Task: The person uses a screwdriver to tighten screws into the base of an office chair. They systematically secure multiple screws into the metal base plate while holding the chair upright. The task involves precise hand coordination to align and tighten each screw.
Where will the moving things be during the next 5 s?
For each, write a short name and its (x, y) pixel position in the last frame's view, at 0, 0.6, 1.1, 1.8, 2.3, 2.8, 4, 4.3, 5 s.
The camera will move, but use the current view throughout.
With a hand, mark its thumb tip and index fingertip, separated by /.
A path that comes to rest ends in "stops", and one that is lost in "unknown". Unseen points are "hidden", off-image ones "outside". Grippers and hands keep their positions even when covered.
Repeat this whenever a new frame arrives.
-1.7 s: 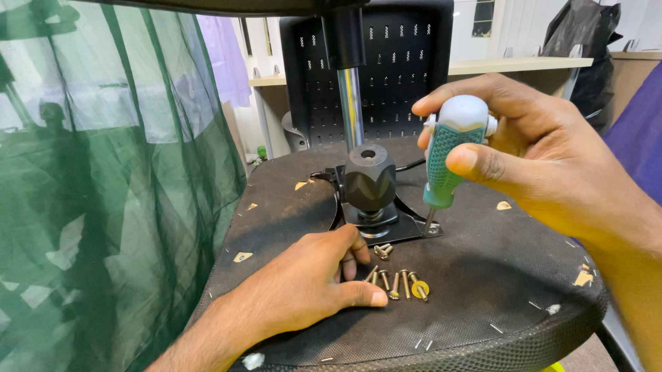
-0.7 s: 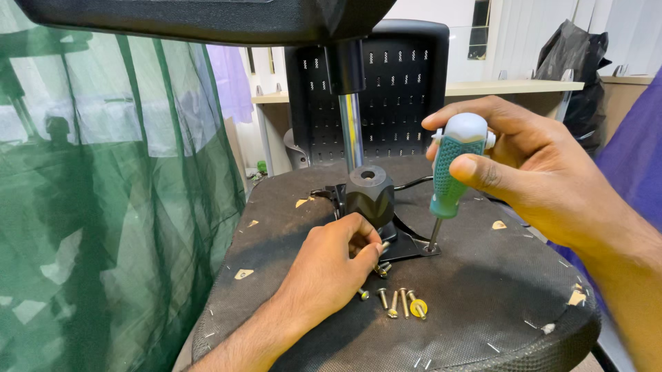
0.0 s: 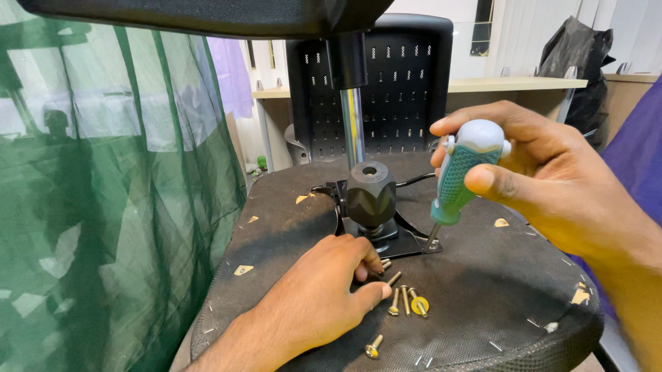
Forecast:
green and white screwdriver: (462, 176) (461, 176) (482, 154) (515, 103) (515, 104) (488, 109) (468, 122) (462, 125) (447, 127)
long silver screw: (393, 280) hidden hidden hidden hidden hidden hidden hidden (433, 241)
left hand: (379, 296)/(370, 275) (387, 280)/(377, 274) (417, 246)/(408, 236) (430, 221)/(432, 229) (443, 235)/(432, 234) (441, 234)/(436, 233) (427, 237)/(428, 238) (426, 242)/(427, 241) (418, 235)/(416, 222)
right hand: (467, 178)/(441, 135) (471, 181)/(442, 132) (496, 144)/(469, 97) (562, 57)/(527, 27) (558, 56)/(523, 31) (517, 63)/(512, 12) (462, 115)/(467, 48) (456, 118)/(461, 51) (447, 125)/(442, 51)

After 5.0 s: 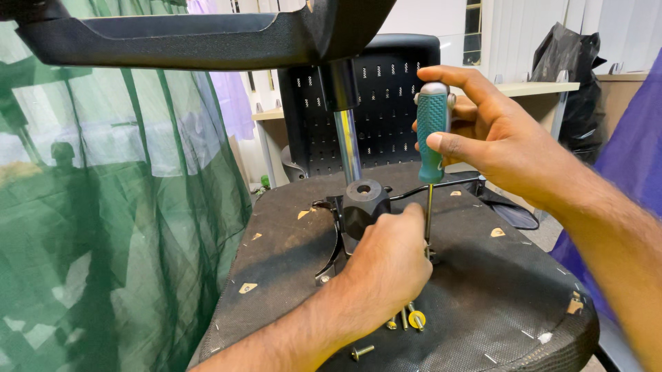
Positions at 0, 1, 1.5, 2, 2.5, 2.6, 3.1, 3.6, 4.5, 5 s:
green and white screwdriver: (432, 145) (431, 152) (421, 154) (421, 149) (421, 150) (421, 150) (420, 148) (420, 154) stops
left hand: (415, 247)/(413, 235) (430, 98)/(429, 103) (396, 103)/(418, 111) (411, 95)/(416, 99) (397, 98)/(420, 108) (399, 100)/(419, 112) (425, 102)/(417, 105) (404, 103)/(425, 112) (407, 92)/(428, 93) (433, 94)/(407, 106)
right hand: (431, 142)/(421, 77) (408, 155)/(422, 80) (426, 146)/(406, 83) (399, 156)/(398, 91) (429, 136)/(409, 80) (429, 138)/(409, 81) (405, 150)/(414, 86) (431, 132)/(406, 82) (439, 114)/(411, 68) (410, 142)/(405, 90)

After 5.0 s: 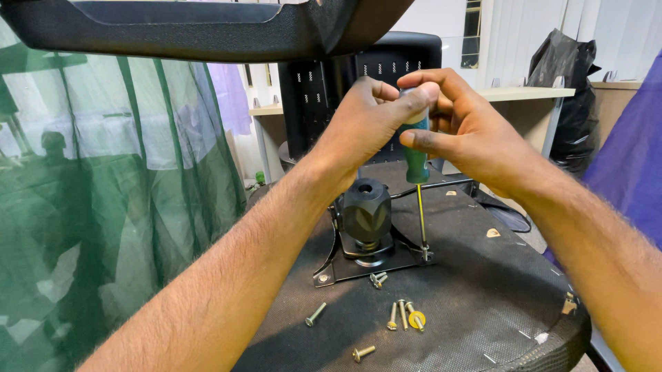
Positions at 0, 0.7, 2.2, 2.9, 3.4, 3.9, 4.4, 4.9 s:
green and white screwdriver: (416, 151) (415, 148) (420, 151) (416, 148) (423, 152) (426, 152) stops
left hand: (431, 92)/(404, 104) (410, 89)/(421, 106) (435, 86)/(419, 97) (419, 87)/(422, 102) (436, 87)/(420, 96) (434, 89)/(435, 100) (443, 83)/(428, 93) (448, 87)/(430, 95)
right hand: (407, 139)/(404, 88) (421, 126)/(401, 79) (408, 143)/(413, 87) (424, 125)/(404, 76) (416, 139)/(415, 84) (441, 132)/(418, 82) (437, 131)/(424, 81) (435, 134)/(420, 81)

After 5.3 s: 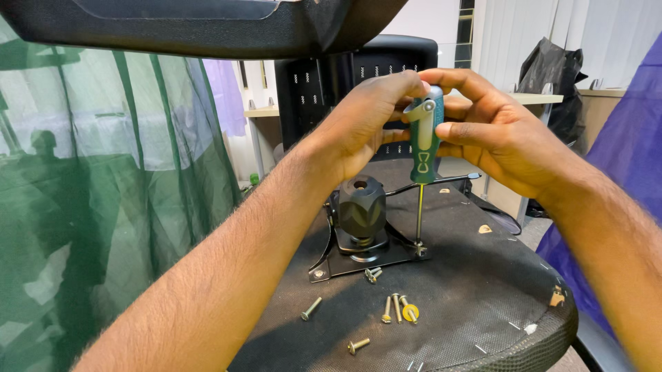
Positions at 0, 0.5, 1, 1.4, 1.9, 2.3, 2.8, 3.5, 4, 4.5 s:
green and white screwdriver: (424, 149) (417, 153) (413, 153) (400, 154) (403, 153) (405, 153) (411, 153) stops
left hand: (423, 88)/(436, 96) (436, 89)/(410, 101) (403, 91)/(417, 92) (415, 92)/(404, 98) (406, 94)/(392, 106) (391, 98)/(402, 110) (417, 93)/(401, 109) (401, 96)/(413, 109) (428, 96)/(405, 111) (409, 93)/(417, 106)
right hand: (439, 128)/(417, 78) (399, 147)/(404, 90) (425, 128)/(402, 80) (396, 138)/(380, 89) (386, 146)/(384, 93) (414, 130)/(393, 85) (396, 148)/(403, 93) (422, 127)/(400, 90) (405, 142)/(407, 93) (429, 123)/(405, 89)

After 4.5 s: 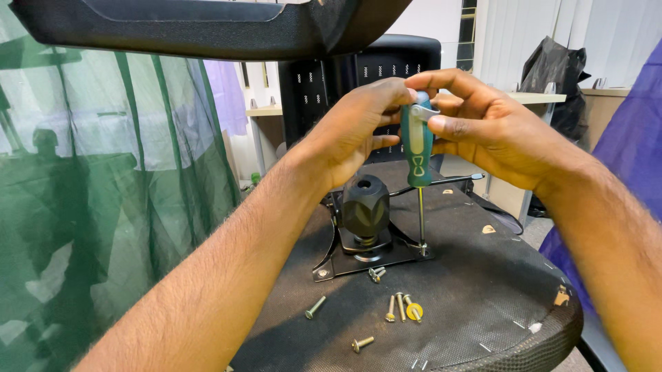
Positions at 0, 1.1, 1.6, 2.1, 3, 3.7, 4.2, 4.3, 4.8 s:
left hand: (411, 92)/(419, 104) (416, 91)/(429, 101) (427, 92)/(407, 102) (417, 95)/(419, 103) (437, 93)/(416, 97) (432, 87)/(413, 100) (430, 93)/(427, 99) (416, 97)/(427, 101) (437, 91)/(416, 97)
right hand: (432, 122)/(408, 88) (426, 133)/(395, 91) (408, 143)/(406, 89) (424, 123)/(405, 80) (400, 152)/(417, 86) (417, 142)/(416, 87) (426, 130)/(421, 77) (439, 122)/(416, 82) (427, 135)/(421, 86)

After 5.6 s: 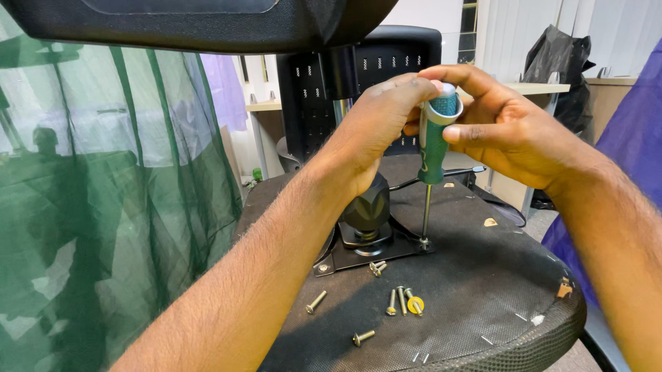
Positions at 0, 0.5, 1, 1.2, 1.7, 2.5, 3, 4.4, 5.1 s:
green and white screwdriver: (433, 149) (430, 147) (426, 145) (425, 145) (427, 148) (429, 145) (420, 148) stops
left hand: (440, 87)/(444, 108) (454, 81)/(420, 88) (433, 89)/(432, 93) (425, 86)/(433, 102) (448, 83)/(420, 86) (421, 86)/(438, 92) (436, 85)/(414, 94) (433, 87)/(427, 97) (432, 81)/(414, 91)
right hand: (445, 136)/(420, 80) (418, 143)/(425, 80) (435, 129)/(415, 72) (437, 126)/(414, 82) (414, 137)/(422, 79) (439, 120)/(409, 80) (404, 136)/(403, 87) (425, 120)/(408, 80) (417, 134)/(418, 89)

